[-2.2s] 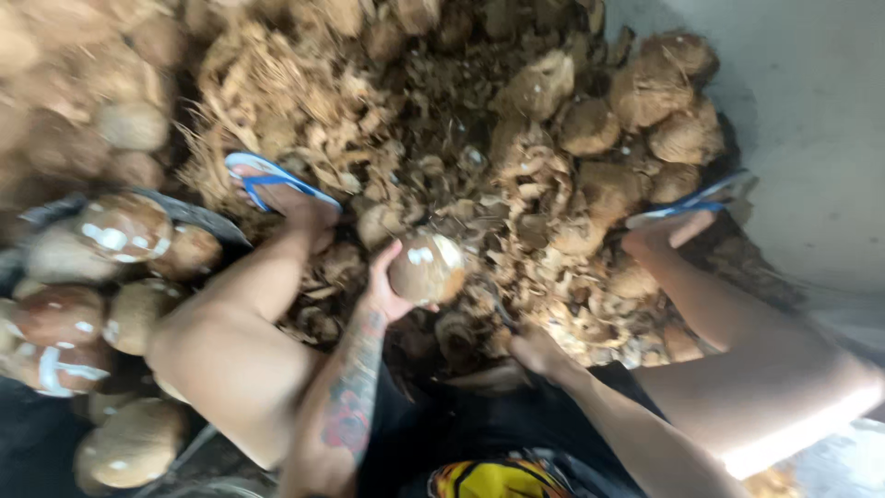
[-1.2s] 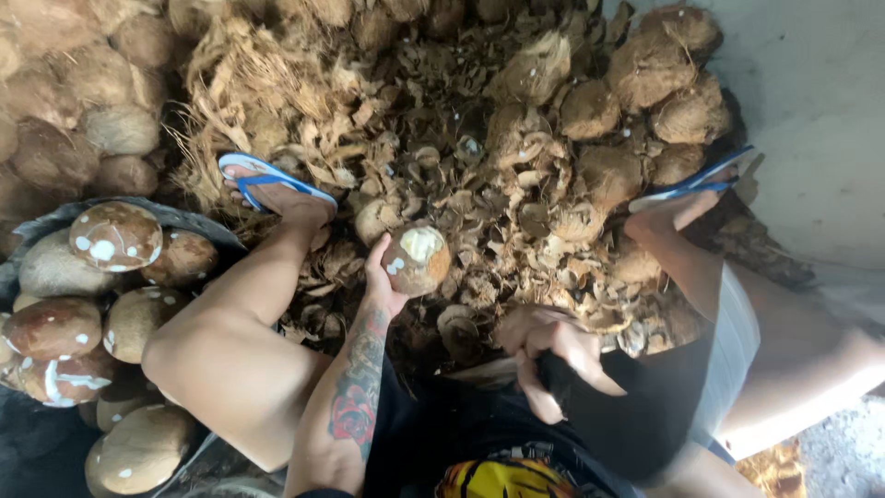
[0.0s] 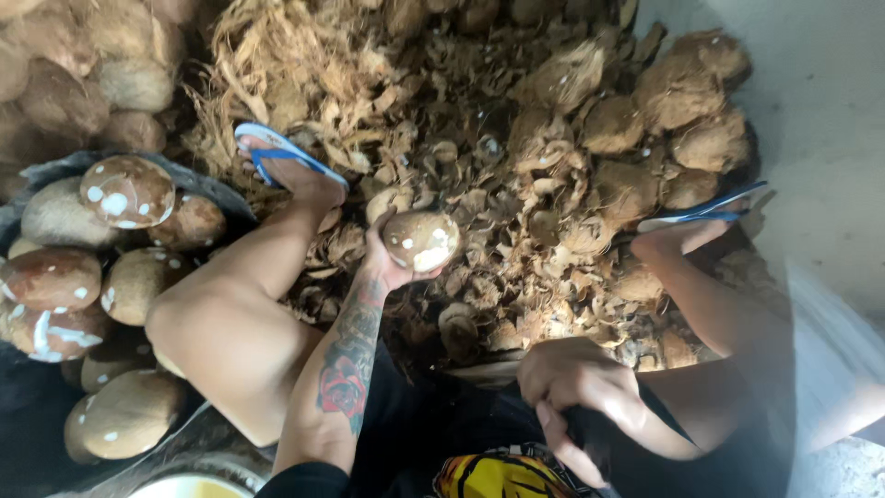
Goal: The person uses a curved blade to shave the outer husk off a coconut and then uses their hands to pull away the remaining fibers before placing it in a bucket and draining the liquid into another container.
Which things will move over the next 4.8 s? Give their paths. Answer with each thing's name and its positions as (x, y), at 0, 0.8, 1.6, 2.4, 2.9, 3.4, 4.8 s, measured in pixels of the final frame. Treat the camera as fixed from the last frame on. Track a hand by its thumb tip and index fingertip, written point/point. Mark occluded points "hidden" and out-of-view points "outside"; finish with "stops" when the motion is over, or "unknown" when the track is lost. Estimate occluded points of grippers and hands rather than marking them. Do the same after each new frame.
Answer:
smooth shelled coconut: (420, 241) (427, 246) (406, 236) (421, 246) (433, 258) (422, 235) (431, 259)
curved blade: (774, 401) (475, 287) (505, 344) (520, 286) (488, 299) (495, 337) (643, 263)
left hand: (389, 207)/(432, 221) (409, 225)/(417, 228) (362, 207)/(390, 201) (394, 219)/(411, 213) (410, 246)/(424, 244) (388, 222)/(410, 212) (399, 226)/(421, 220)
right hand: (582, 421)/(593, 423) (493, 345)/(503, 344) (484, 342)/(486, 352) (506, 339)/(522, 364) (500, 356)/(494, 350) (488, 396)/(500, 403) (559, 379)/(575, 375)

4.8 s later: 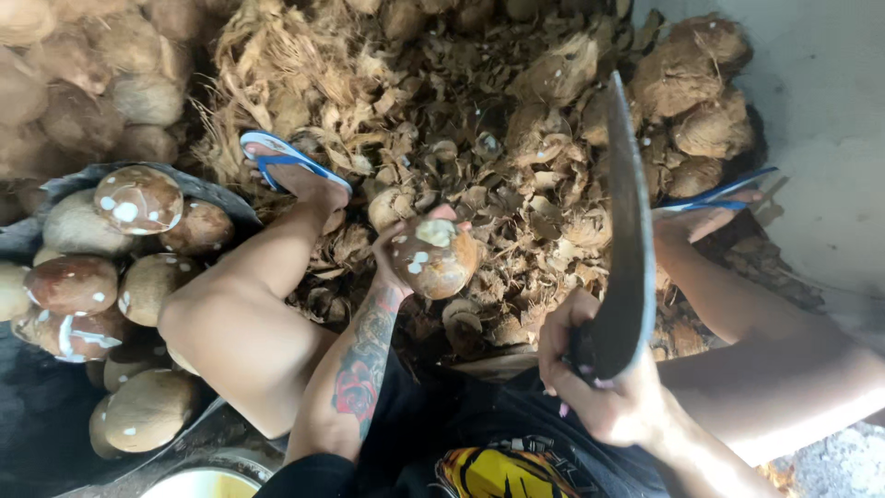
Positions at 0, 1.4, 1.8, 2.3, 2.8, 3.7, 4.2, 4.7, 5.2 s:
smooth shelled coconut: (433, 256) (173, 129) outside outside outside outside outside outside outside
curved blade: (629, 249) (469, 235) outside outside outside outside outside outside outside
left hand: (400, 224)/(422, 218) (45, 184)/(104, 108) outside outside outside outside outside outside outside
right hand: (550, 368)/(564, 363) (474, 332)/(483, 338) outside outside outside outside/(280, 490) (268, 488)/(276, 483) stops

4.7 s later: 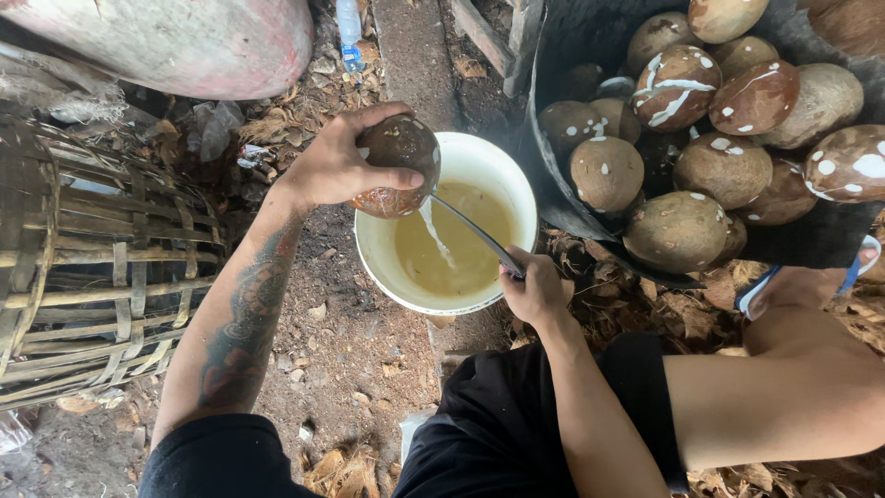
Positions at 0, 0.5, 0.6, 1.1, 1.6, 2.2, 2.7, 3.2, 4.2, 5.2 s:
smooth shelled coconut: (394, 166) (400, 164) (404, 164) (409, 164) (420, 165) (435, 160) (426, 168) (514, 137) (702, 99) (673, 135)
curved blade: (478, 232) (484, 233) (486, 233) (488, 233) (495, 237) (497, 230) (515, 214) hidden hidden hidden
left hand: (421, 190)/(414, 125) (430, 190)/(422, 114) (432, 190)/(423, 111) (433, 198)/(435, 120) (442, 204)/(442, 117) (442, 205)/(456, 115) (435, 203)/(445, 138) (491, 94)/(516, 108) (742, 53)/(700, 43) (689, 34)/(673, 64)

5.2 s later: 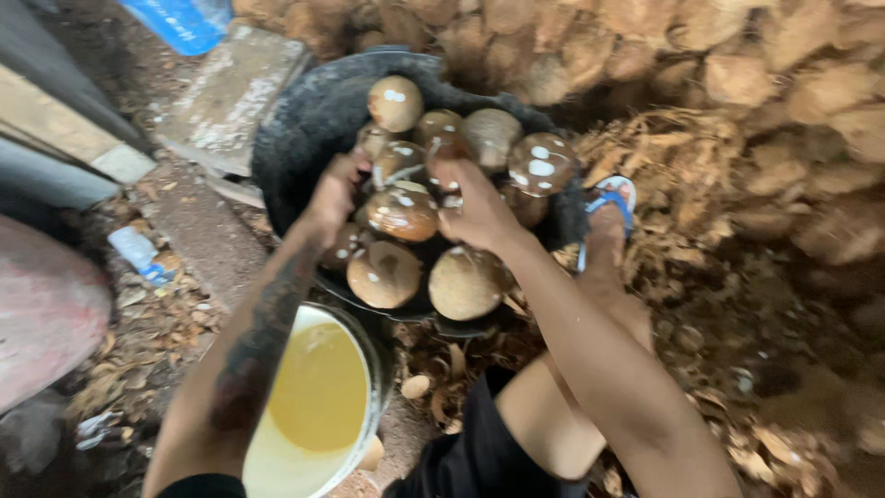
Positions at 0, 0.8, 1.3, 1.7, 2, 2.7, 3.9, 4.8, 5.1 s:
curved blade: hidden (665, 411) (665, 411) (665, 411) (655, 417) (635, 430) outside outside outside
hairy husked coconut: hidden (812, 426) (775, 426) (772, 409) (690, 387) (616, 350) (622, 357) (640, 338) (636, 324)
left hand: (359, 148)/(374, 165) (756, 323)/(735, 316) (709, 326)/(691, 319) (740, 374)/(726, 341) (667, 335)/(672, 342) (615, 331)/(573, 312) (606, 330)/(615, 334) (615, 300)/(627, 301) (613, 287)/(626, 289)
right hand: (443, 213)/(439, 167) (791, 456)/(832, 423) (744, 445)/(780, 413) (848, 442)/(823, 457) (762, 427)/(730, 406) (632, 478)/(636, 474) outside outside outside

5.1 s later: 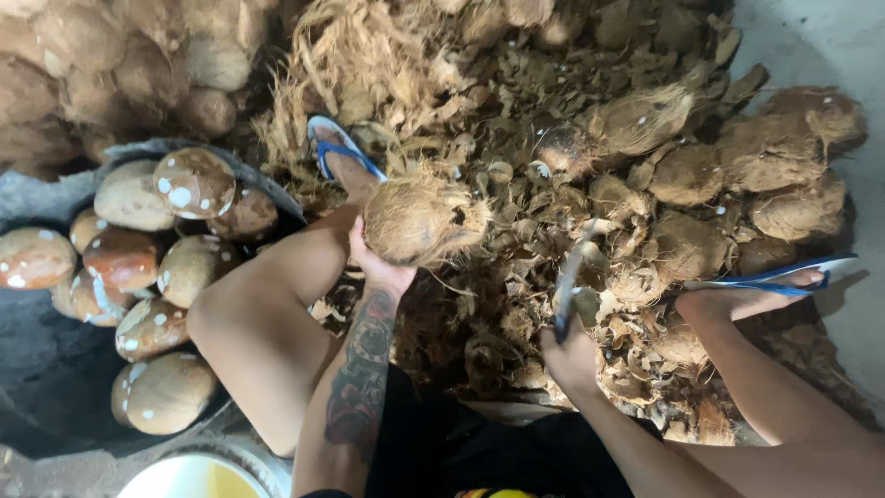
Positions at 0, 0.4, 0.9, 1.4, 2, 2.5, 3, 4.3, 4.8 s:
curved blade: (568, 284) (536, 266) (542, 275) stops
hairy husked coconut: (415, 221) (428, 250) (472, 292) (458, 326) (487, 283) (479, 260) (458, 294) (490, 295) (470, 267)
tuft of husk fibers: hidden hidden hidden (517, 273) (630, 167) (587, 237) (556, 233) (572, 253) (760, 120)
left hand: (361, 217)/(388, 201) (404, 205)/(427, 196) (470, 275)/(482, 279) (477, 303)/(485, 285) (478, 283)/(522, 238) (448, 216)/(476, 220) (444, 241)/(483, 224) (489, 263)/(502, 246) (440, 244)/(486, 235)
right hand: (543, 333)/(547, 340) (515, 311)/(533, 320) (485, 279)/(495, 309) (539, 205)/(532, 266) (679, 133)/(652, 150) (623, 191)/(594, 176) (573, 190)/(546, 242) (602, 202)/(564, 246) (882, 100)/(841, 102)

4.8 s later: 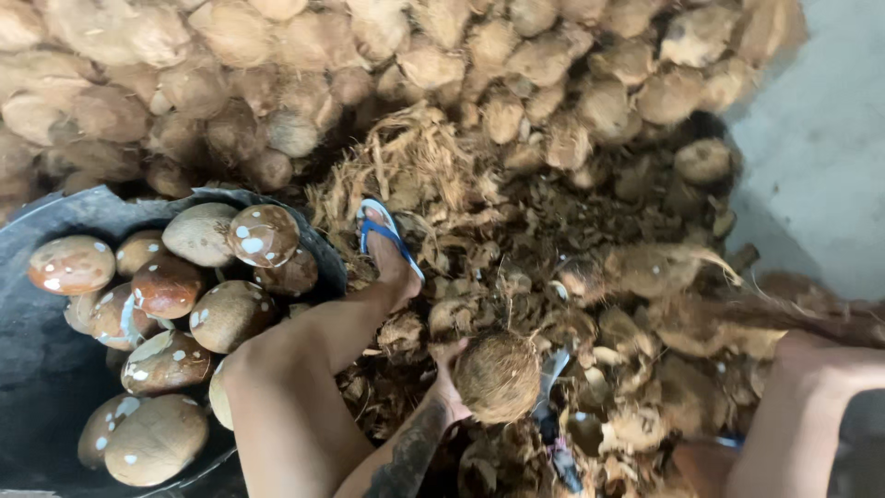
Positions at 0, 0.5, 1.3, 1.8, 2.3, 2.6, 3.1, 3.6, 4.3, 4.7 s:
curved blade: (548, 401) (548, 401) (548, 401) (548, 401) (548, 401) (548, 401) (539, 386) (541, 391) (618, 416) outside
hairy husked coconut: (498, 376) (486, 361) (493, 383) (498, 391) (485, 358) (486, 353) (487, 369) (462, 342) (482, 357) (480, 364)
tuft of husk fibers: (788, 315) (503, 135) hidden hidden hidden hidden hidden hidden hidden hidden
small wisp of husk fibers: hidden hidden (499, 328) (604, 276) (477, 143) hidden hidden hidden hidden hidden
left hand: (477, 347)/(518, 348) (446, 336)/(475, 329) (470, 349)/(481, 344) (468, 355)/(491, 352) (457, 354)/(472, 333) (464, 354)/(466, 304) (465, 327)/(485, 331) (431, 311)/(458, 313) (446, 316)/(482, 326) (454, 334)/(479, 344)
right hand: outside/(860, 320) (515, 138)/(523, 140) (494, 331)/(493, 332) (580, 268)/(573, 279) (468, 157)/(490, 123) (534, 288)/(540, 287) (538, 448)/(571, 412) (540, 462)/(569, 429) (575, 474)/(580, 472) outside/(557, 497)

